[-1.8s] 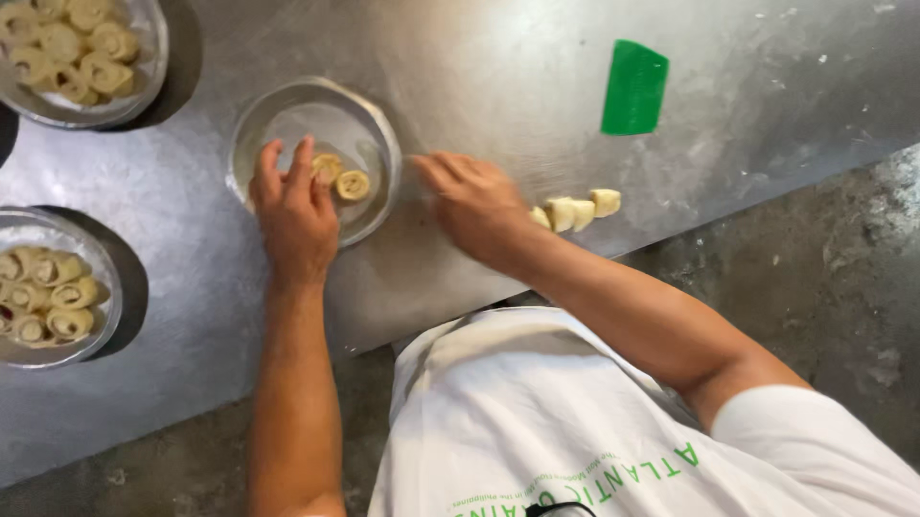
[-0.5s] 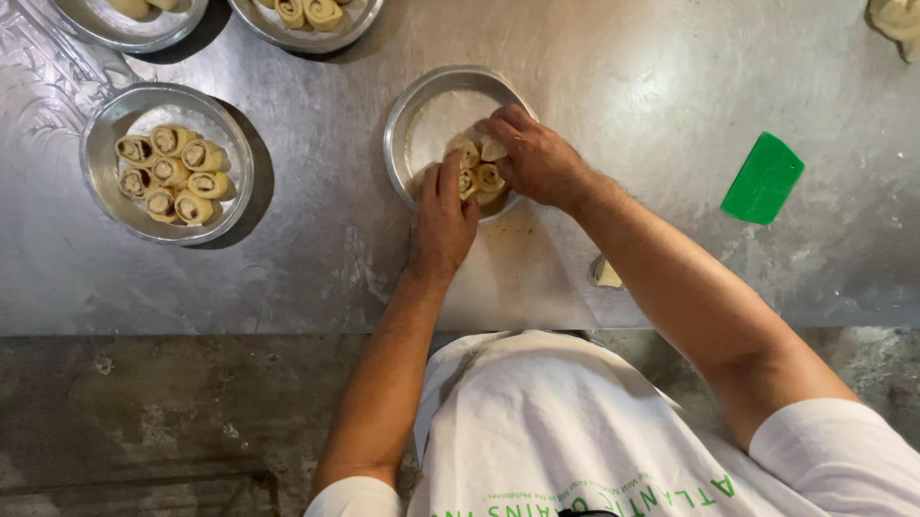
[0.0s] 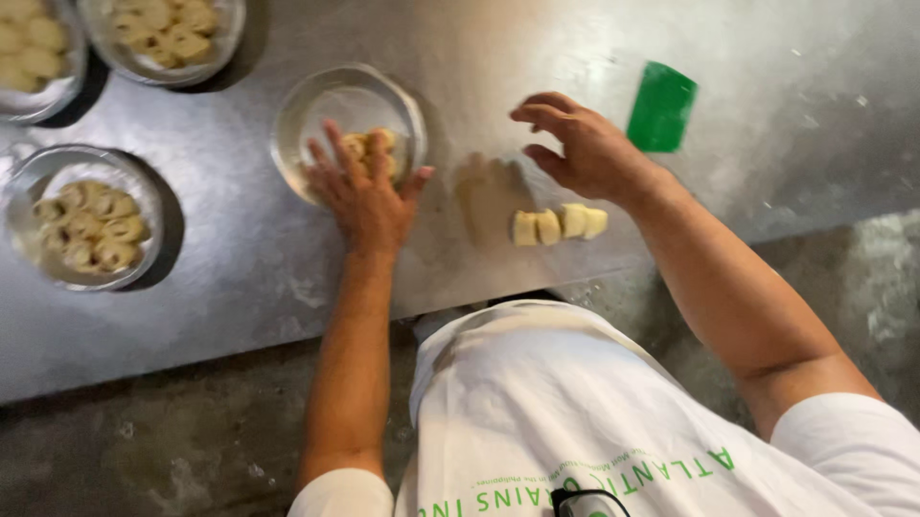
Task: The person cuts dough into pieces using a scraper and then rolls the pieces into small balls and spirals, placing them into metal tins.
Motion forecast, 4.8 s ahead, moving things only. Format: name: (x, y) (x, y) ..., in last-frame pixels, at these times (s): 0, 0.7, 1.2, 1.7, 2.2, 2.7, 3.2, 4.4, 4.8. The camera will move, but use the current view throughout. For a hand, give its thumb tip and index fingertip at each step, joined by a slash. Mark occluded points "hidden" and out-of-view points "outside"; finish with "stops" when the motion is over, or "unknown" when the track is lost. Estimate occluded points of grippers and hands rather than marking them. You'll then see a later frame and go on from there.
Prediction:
round metal tin: (349, 135) (349, 135) (349, 135) (349, 135) (349, 135) (349, 135) (349, 135) (341, 137) outside
dough spiral: (361, 189) (364, 193) (364, 193) (364, 193) (364, 193) (364, 193) (364, 193) (336, 180) (316, 36)
dough spiral: (391, 167) (391, 167) (391, 167) (391, 167) (391, 167) (391, 167) (391, 167) (366, 178) (343, 29)
dough spiral: (354, 146) (354, 146) (354, 146) (354, 146) (354, 146) (354, 146) (354, 146) (335, 146) outside
dough spiral: (382, 139) (382, 139) (382, 139) (382, 139) (382, 139) (382, 139) (382, 139) (372, 155) (351, 4)
dough spiral: (525, 228) (452, 210) (327, 181) (346, 194) (259, 168) (259, 168) hidden (305, 156) (283, 15)
dough spiral: (594, 223) (632, 194) (344, 125) (328, 125) (310, 125) (310, 125) hidden (369, 127) outside
dough spiral: (548, 227) (548, 227) (548, 227) (548, 227) (548, 227) (442, 198) (303, 145) (317, 123) outside
dough spiral: (574, 220) (574, 220) (574, 220) (574, 220) (574, 220) (508, 205) (279, 116) (335, 113) outside
left hand: (431, 173)/(370, 127) (458, 222)/(442, 199) (335, 192)/(330, 160) (344, 188)/(349, 162) (479, 240)/(464, 205) (450, 204)/(433, 174) (331, 162)/(292, 121) (277, 223)/(241, 207) (270, 221)/(242, 206)
right hand: (531, 155)/(514, 119) (623, 212)/(624, 183) (380, 127)/(359, 119) (401, 160)/(387, 145) (532, 200)/(519, 166) (520, 212)/(518, 185) (336, 131)/(318, 100) (411, 108)/(424, 106) (407, 17)/(419, 23)

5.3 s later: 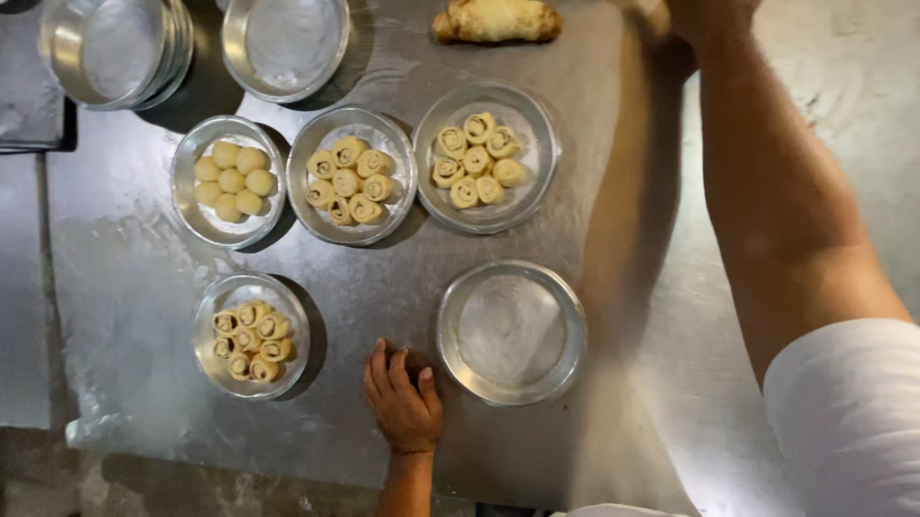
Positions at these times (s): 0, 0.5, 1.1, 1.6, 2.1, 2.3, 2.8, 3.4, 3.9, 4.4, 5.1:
green dough scraper: (894, 397) (894, 397) (894, 397) (894, 397) (894, 397) (894, 397) (894, 397) (894, 397) (844, 388) (760, 450) (733, 479)
rolled dough log: hidden (575, 5) (791, 478) (722, 504) (748, 473) (715, 468) (726, 414) (735, 418) (741, 432) (744, 449) (750, 464)
left hand: (426, 365)/(401, 349) (453, 371)/(420, 356) (719, 487)/(727, 452) outside/(709, 480) (724, 489)/(736, 437) (700, 472)/(707, 427) (711, 451)/(711, 398) (655, 425)/(633, 376) (670, 436)/(676, 407) (737, 465)/(742, 443) (683, 480)/(688, 429)

